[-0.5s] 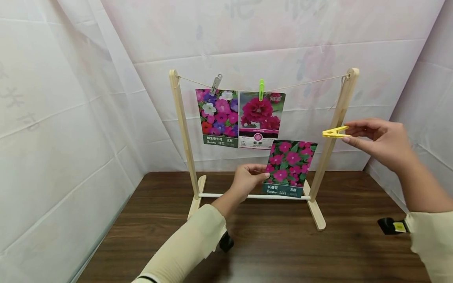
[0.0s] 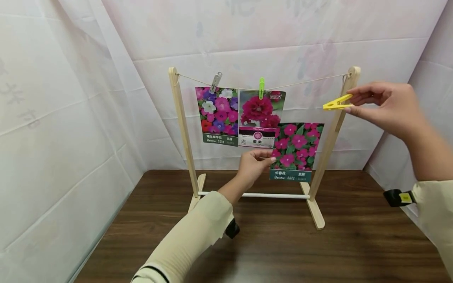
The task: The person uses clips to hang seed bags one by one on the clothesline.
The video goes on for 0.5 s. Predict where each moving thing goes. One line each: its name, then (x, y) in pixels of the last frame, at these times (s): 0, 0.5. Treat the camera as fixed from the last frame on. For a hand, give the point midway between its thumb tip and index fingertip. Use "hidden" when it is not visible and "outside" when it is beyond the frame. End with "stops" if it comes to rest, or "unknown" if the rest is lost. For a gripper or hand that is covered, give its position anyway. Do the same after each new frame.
pink periwinkle seed bag: (296, 153) (301, 136)
yellow clothespin: (337, 104) (330, 75)
left hand: (270, 156) (275, 139)
right hand: (344, 101) (339, 70)

